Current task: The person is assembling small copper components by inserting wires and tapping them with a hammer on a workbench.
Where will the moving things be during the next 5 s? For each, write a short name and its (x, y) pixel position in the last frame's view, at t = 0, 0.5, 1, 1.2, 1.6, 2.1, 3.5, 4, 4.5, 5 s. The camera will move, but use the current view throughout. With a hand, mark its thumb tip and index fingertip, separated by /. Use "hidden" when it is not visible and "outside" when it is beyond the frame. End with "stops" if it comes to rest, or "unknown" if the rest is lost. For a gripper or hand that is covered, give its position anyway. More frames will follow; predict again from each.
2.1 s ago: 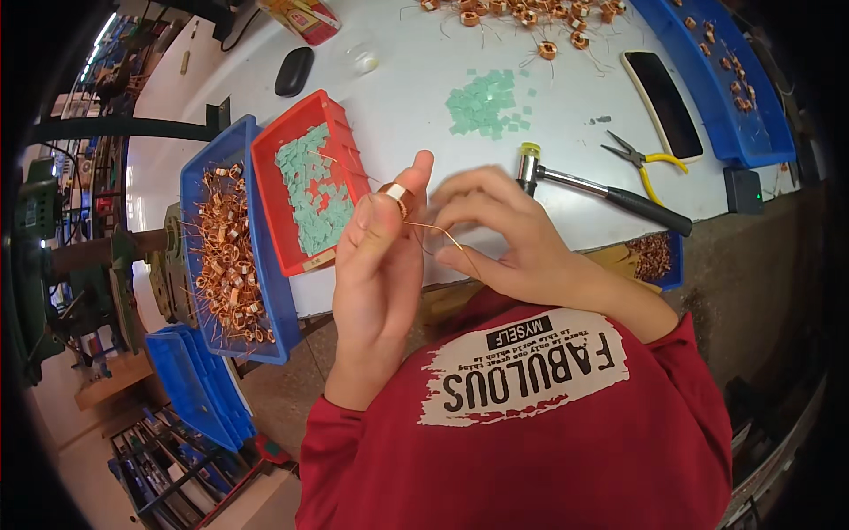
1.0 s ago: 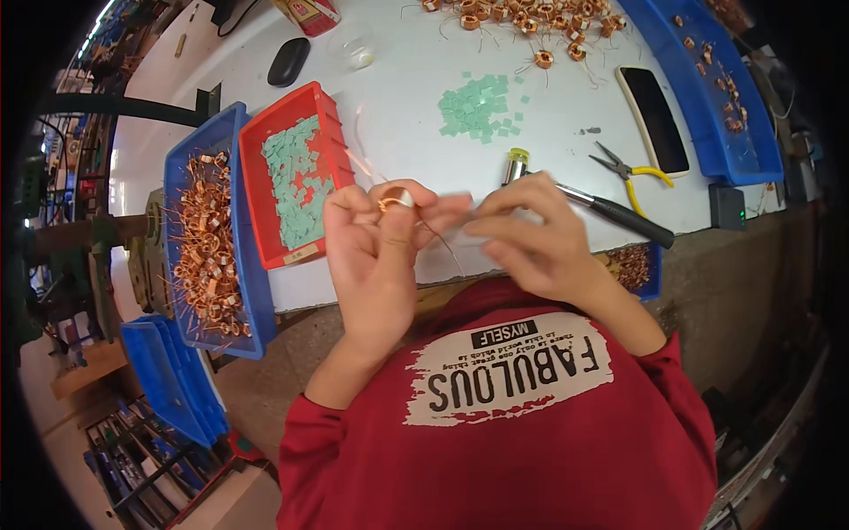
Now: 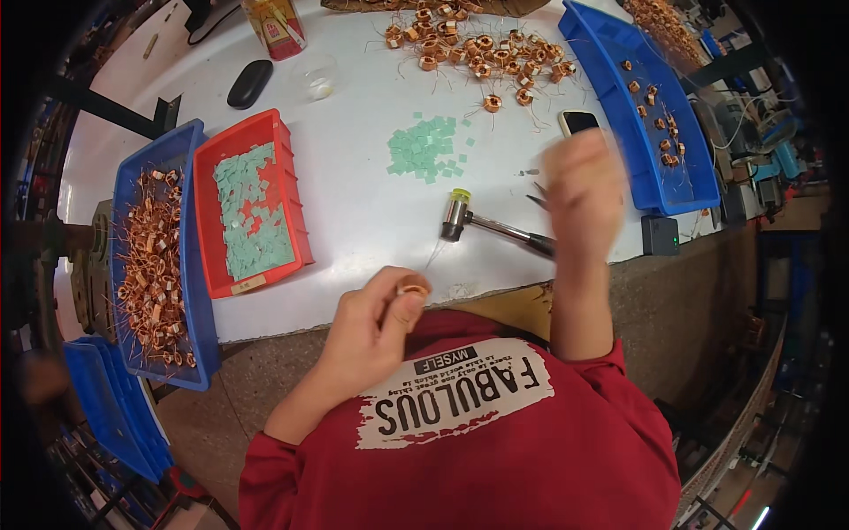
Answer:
copper wire toroid coil: (414, 286) (369, 265) (378, 243) (385, 243) (408, 255) (418, 260) (413, 261) (366, 291) (380, 314) (385, 298)
small hammer with yellow and black head: (515, 233) (515, 233) (515, 233) (515, 233) (515, 233) (515, 233) (522, 219) (563, 223) (484, 271) (489, 261)
left hand: (415, 293)/(428, 293) (367, 266)/(384, 269) (375, 246)/(390, 242) (386, 253)/(403, 234) (407, 276)/(424, 247) (412, 288)/(428, 262) (421, 275)/(424, 277) (368, 301)/(386, 303) (378, 323)/(387, 317) (386, 308)/(391, 308)
right hand: (565, 153)/(556, 153) (459, 154)/(462, 152) (480, 164)/(476, 154) (464, 226)/(457, 221) (449, 265)/(436, 262) (433, 294)/(418, 275) (545, 241)/(543, 215) (556, 267)/(541, 270) (478, 309)/(496, 299) (502, 289)/(498, 276)

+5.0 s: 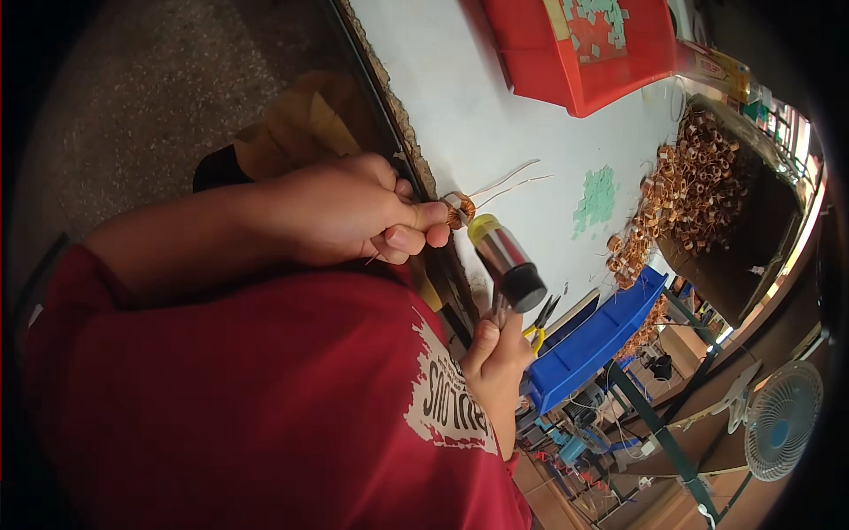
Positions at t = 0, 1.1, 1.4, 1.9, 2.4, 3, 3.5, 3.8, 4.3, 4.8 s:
copper wire toroid coil: (456, 209) (463, 212) (463, 208) (460, 217) (456, 209) (456, 210) (550, 290) (570, 319) (567, 317) (562, 419)
small hammer with yellow and black head: (503, 298) (560, 376) (536, 348) (502, 301) (491, 292) (556, 277) (537, 251) (534, 257) stops
left hand: (439, 213)/(444, 223) (438, 217)/(439, 226) (439, 211)/(441, 222) (440, 227)/(431, 242) (443, 213)/(415, 213) (435, 211)/(433, 213) (532, 297)/(511, 263) (558, 320)/(558, 292) (562, 325)/(565, 307) (585, 354)/(603, 335)
right hand: (482, 324)/(488, 312) (512, 357)/(510, 351) (487, 334)/(495, 323) (497, 328)/(499, 322) (491, 314)/(502, 315) (534, 304)/(535, 304) (536, 275)/(569, 269) (567, 337)/(597, 312) (557, 323)/(576, 312) (575, 409)/(606, 380)

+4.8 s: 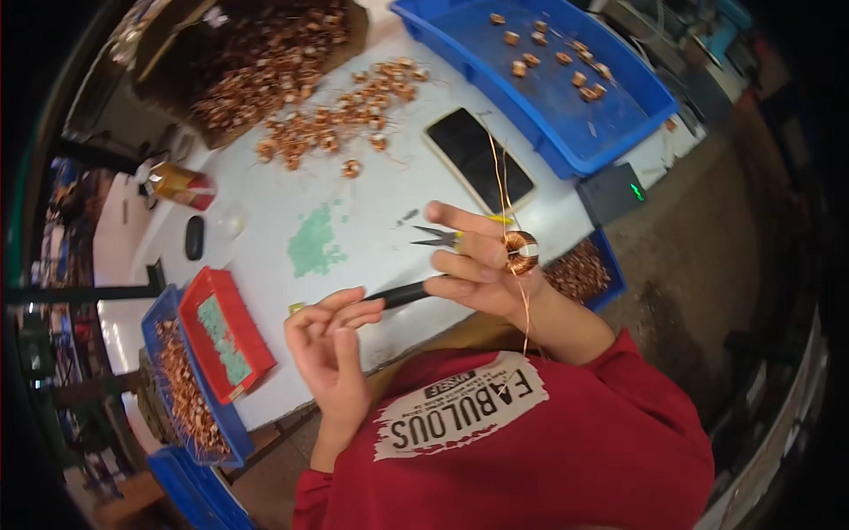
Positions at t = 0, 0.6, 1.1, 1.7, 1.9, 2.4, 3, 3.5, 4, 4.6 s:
copper wire toroid coil: (520, 252) (502, 286) (542, 182) hidden hidden hidden hidden hidden hidden hidden
copper wire toroid coil: (350, 168) (350, 168) (350, 168) (350, 168) (350, 168) (342, 133) (332, 82) (345, 334) (382, 354) (374, 363)
left hand: (351, 324)/(329, 311) (365, 337)/(350, 322) (373, 348)/(360, 333) (370, 354)/(366, 344) (365, 351)/(361, 343) (356, 355)/(357, 349) (360, 355)/(358, 346) (340, 344)/(332, 310) (370, 363)/(379, 335) (370, 366)/(386, 340)
right hand: (498, 229)/(422, 204) (497, 270)/(401, 246) (538, 189)/(536, 135) (559, 12)/(567, 6) (413, 108)/(402, 103) (359, 172)/(354, 170) (335, 98)/(329, 77) (346, 345)/(345, 329) (372, 331)/(366, 308) (374, 330)/(373, 338)

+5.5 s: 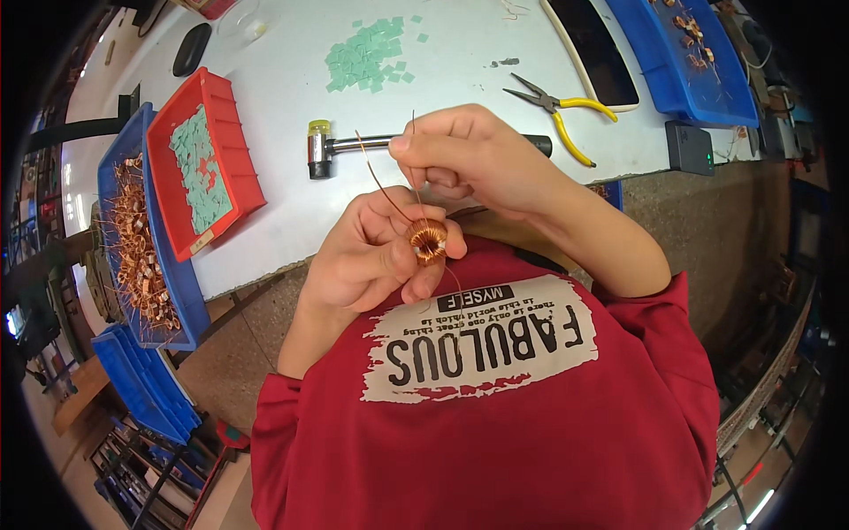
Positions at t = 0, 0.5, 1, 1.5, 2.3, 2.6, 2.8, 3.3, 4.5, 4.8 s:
copper wire toroid coil: (427, 240) (371, 173) (363, 175) (370, 175) (433, 234) (415, 211) (418, 213) (344, 164) (330, 177) (349, 146)
left hand: (401, 254)/(440, 209) (330, 182)/(368, 138) (343, 190)/(367, 150) (340, 184)/(363, 141) (449, 233)/(410, 202) (434, 226)/(373, 215) (435, 223)/(380, 213) (339, 169)/(335, 175) (320, 174)/(344, 169) (345, 159)/(356, 163)
right hand: (404, 153)/(412, 182) (434, 252)/(435, 226) (447, 229)/(453, 213) (438, 241)/(440, 236) (370, 186)/(386, 213) (419, 96)/(426, 138) (405, 110)/(420, 153) (404, 103)/(394, 113) (409, 202)/(408, 206) (427, 195)/(427, 195)

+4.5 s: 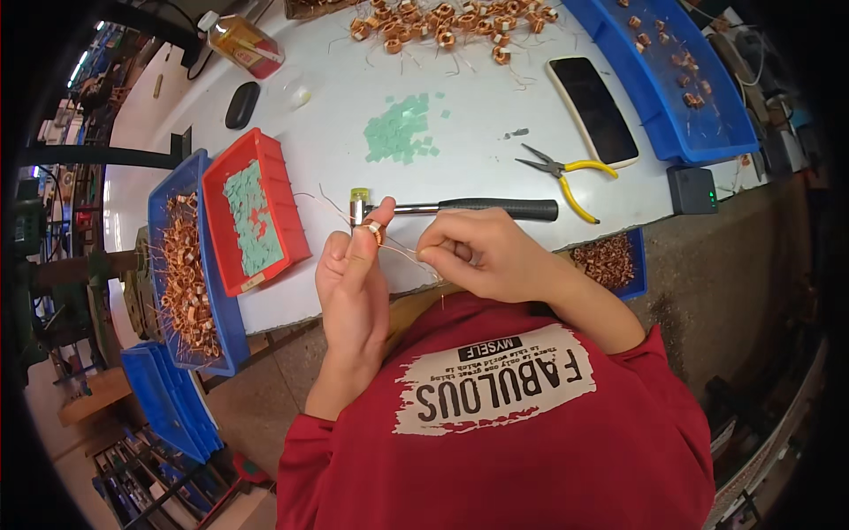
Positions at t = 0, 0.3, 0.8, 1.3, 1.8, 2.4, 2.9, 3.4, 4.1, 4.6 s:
copper wire toroid coil: (370, 233) (386, 207) (441, 230) (427, 253) (367, 250) (368, 245) (381, 241) (407, 230) (436, 233) (435, 237)
small green square spacer: hidden hidden hidden hidden hidden hidden hidden (435, 213) (432, 247) (427, 244)
left hand: (362, 230)/(382, 227) (383, 218)/(392, 222) (454, 240)/(447, 207) (435, 249)/(447, 255) (357, 252)/(382, 253) (373, 244)/(392, 247) (390, 243)/(407, 240) (408, 245)/(431, 228) (426, 251)/(448, 229) (424, 259)/(446, 232)
right hand: (435, 257)/(434, 261) (451, 251)/(451, 251) (454, 206)/(446, 231) (461, 176)/(453, 198) (428, 116)/(433, 108) (440, 116)/(436, 104) (436, 146)/(431, 139) (449, 218)/(445, 208) (451, 270)/(432, 250) (443, 268)/(422, 246)

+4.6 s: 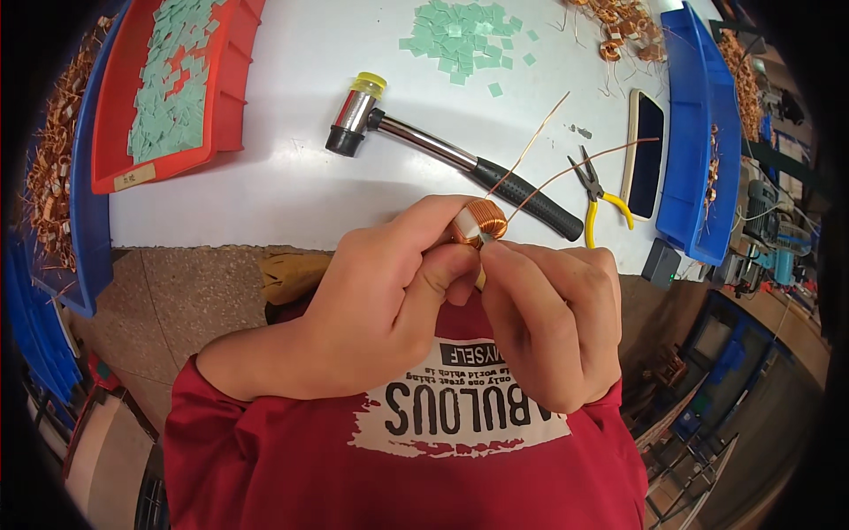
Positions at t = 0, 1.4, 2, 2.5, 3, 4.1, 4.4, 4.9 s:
copper wire toroid coil: (479, 223) (474, 244) (314, 241) (340, 234) (352, 231) (363, 287) (489, 236) (513, 247)
small hammer with yellow and black head: (467, 162) (465, 153) (627, 187) (482, 237) (484, 234) (453, 162) (492, 184) (492, 184)
small green square spacer: (486, 238) (479, 259) (317, 241) hidden hidden hidden hidden hidden
left hand: (454, 249)/(493, 220) (455, 280)/(466, 251) (311, 253)/(338, 247) (337, 241)/(350, 242) (351, 242)/(366, 251) (344, 321)/(309, 317) (471, 262)/(432, 257) (504, 282)/(496, 285)
right hand: (484, 278)/(495, 249) (547, 195)/(550, 170) (590, 212)/(582, 201) (482, 277)/(481, 273) (481, 255)/(509, 260) (488, 193)/(503, 161) (517, 246)/(534, 192) (507, 258)/(515, 205)

